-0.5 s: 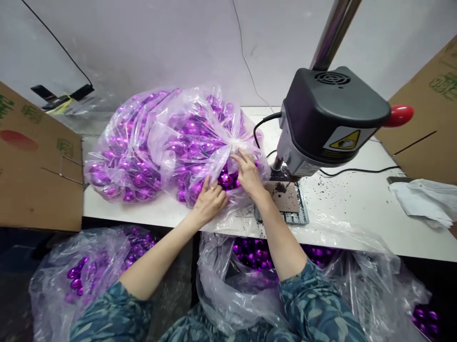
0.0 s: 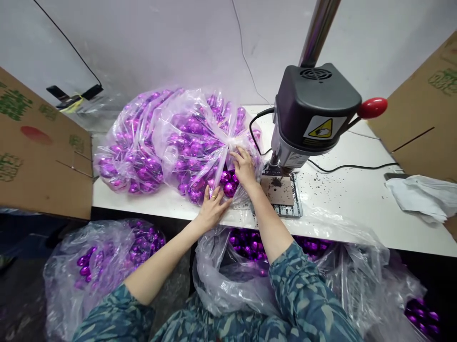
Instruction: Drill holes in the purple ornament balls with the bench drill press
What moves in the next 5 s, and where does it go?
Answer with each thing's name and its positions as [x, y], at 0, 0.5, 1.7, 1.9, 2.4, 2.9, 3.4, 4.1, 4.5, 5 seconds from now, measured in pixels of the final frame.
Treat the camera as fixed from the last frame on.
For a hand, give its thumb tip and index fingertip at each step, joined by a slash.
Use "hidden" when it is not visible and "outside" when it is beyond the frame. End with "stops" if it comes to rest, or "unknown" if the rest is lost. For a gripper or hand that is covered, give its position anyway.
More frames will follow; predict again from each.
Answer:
drill press feed lever with red knob: [372, 108] [372, 108] [372, 108] [372, 108] [370, 112] [373, 113] [366, 113] [363, 114] [361, 116] [354, 157]
shiny purple ornament ball: hidden hidden hidden hidden [256, 186] [256, 181] [260, 185] [274, 186] [277, 188] [277, 189]
left hand: [227, 207]/[231, 202] [218, 183]/[218, 176] [231, 187]/[234, 169] [243, 182]/[241, 165] [258, 190]/[257, 178] [258, 176]/[255, 172] [261, 182]/[255, 178] [277, 192]/[271, 180] [281, 196]/[276, 181] [281, 197]/[276, 181]
right hand: [225, 162]/[230, 153] [224, 148]/[231, 139] [262, 188]/[251, 179] outside [415, 49]/[398, 76] [446, 38]/[361, 97] [386, 63]/[357, 96] [391, 57]/[357, 90] [389, 55]/[369, 105] [405, 127]/[385, 107]

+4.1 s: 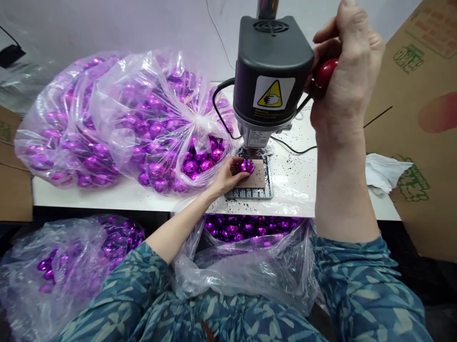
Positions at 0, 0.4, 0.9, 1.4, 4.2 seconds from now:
drill press feed lever with red knob: [325, 76] [323, 79] [309, 126] [305, 144] [311, 121]
right hand: outside/[317, 41] outside/[329, 62] [356, 80]/[338, 55] [330, 122]/[326, 157] [357, 79]/[307, 69]

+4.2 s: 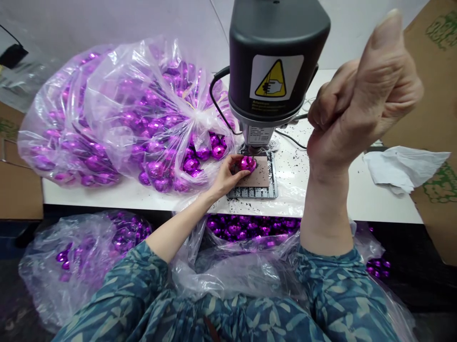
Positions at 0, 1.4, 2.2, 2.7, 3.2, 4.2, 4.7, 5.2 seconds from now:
drill press feed lever with red knob: [323, 112] [311, 145] [320, 110] [322, 115] [327, 116] [312, 145] [304, 156] [318, 108]
shiny purple ornament ball: hidden hidden [222, 150] [235, 168] [248, 169] [253, 168] [253, 169] hidden
left hand: [250, 172]/[244, 158] [255, 175]/[250, 159] [221, 156]/[224, 146] [235, 169]/[232, 155] [251, 176]/[250, 160] [256, 176]/[250, 160] [257, 176]/[250, 160] [237, 203]/[235, 195]
right hand: [397, 47]/[319, 43] [334, 126]/[314, 159] [381, 29]/[319, 102] [379, 43]/[324, 87] unknown

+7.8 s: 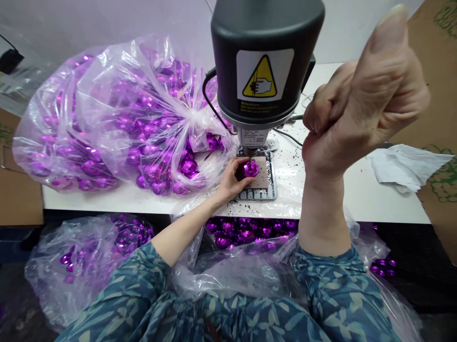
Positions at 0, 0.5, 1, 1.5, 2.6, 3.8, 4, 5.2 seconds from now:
drill press feed lever with red knob: [318, 115] [307, 145] [305, 155] [310, 145] [307, 115] [319, 117] [319, 117] [305, 152]
shiny purple ornament ball: hidden hidden hidden hidden hidden [236, 167] [242, 166] [250, 169]
left hand: [255, 178]/[250, 159] [255, 177]/[250, 160] [256, 178]/[249, 161] [255, 177]/[249, 160] [238, 240]/[242, 230] [239, 168]/[232, 158] [244, 170]/[237, 158] [253, 178]/[247, 161]

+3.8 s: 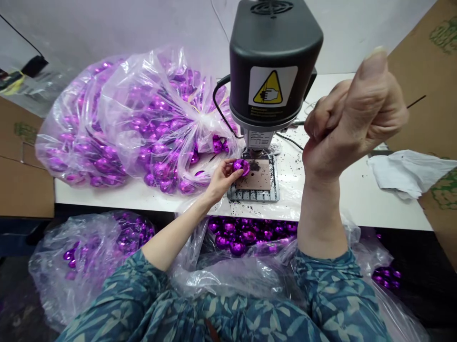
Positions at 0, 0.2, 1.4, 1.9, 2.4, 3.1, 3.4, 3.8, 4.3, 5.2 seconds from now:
drill press feed lever with red knob: [319, 122] [320, 121] [307, 154] [322, 105] [320, 95] [318, 96] [321, 94] [321, 97] [323, 98] [323, 101]
shiny purple ornament ball: [241, 168] [246, 168] [254, 171] [254, 170] hidden hidden hidden hidden hidden hidden
shiny purple ornament ball: hidden hidden hidden hidden hidden [199, 155] [234, 169] [242, 171] [243, 167] [252, 170]
left hand: [244, 170]/[237, 161] [248, 171]/[241, 161] [257, 180]/[251, 163] [257, 178]/[251, 163] [244, 219]/[247, 205] [208, 158]/[210, 149] [227, 159]/[236, 162] [236, 166]/[240, 160] [246, 169]/[242, 157] [254, 178]/[249, 162]
right hand: [377, 63]/[324, 120] [377, 66]/[324, 117] [324, 150]/[316, 171] [376, 7]/[344, 85] outside/[352, 51] outside/[350, 53] outside/[352, 59] outside/[351, 61] outside/[347, 66] outside/[348, 67]

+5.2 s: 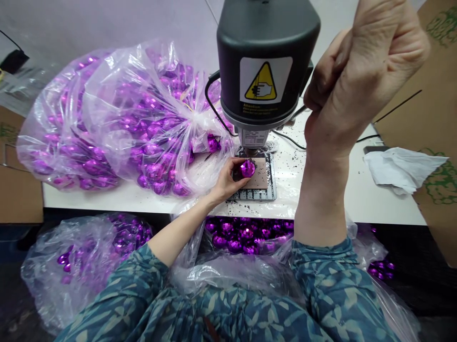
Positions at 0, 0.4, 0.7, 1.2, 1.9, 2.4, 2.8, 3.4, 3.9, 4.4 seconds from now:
drill press feed lever with red knob: [320, 96] [320, 97] [310, 128] [303, 148] [309, 132] [308, 112] [309, 110] [312, 114] [315, 116] [316, 117]
shiny purple ornament ball: hidden hidden hidden hidden hidden hidden hidden [208, 149] [239, 166] [248, 168]
left hand: [250, 177]/[245, 160] [255, 177]/[248, 162] [254, 178]/[248, 162] [254, 178]/[248, 162] [255, 176]/[246, 162] [242, 213]/[246, 206] [224, 151]/[228, 142] [207, 144]/[207, 141] [241, 169]/[236, 159] [252, 175]/[245, 160]
right hand: outside/[347, 58] outside/[326, 54] [379, 75]/[316, 120] [335, 141]/[321, 167] [348, 96]/[315, 146] [384, 22]/[323, 100] [386, 20]/[327, 104] [395, 28]/[327, 112] [384, 38]/[325, 108] unknown

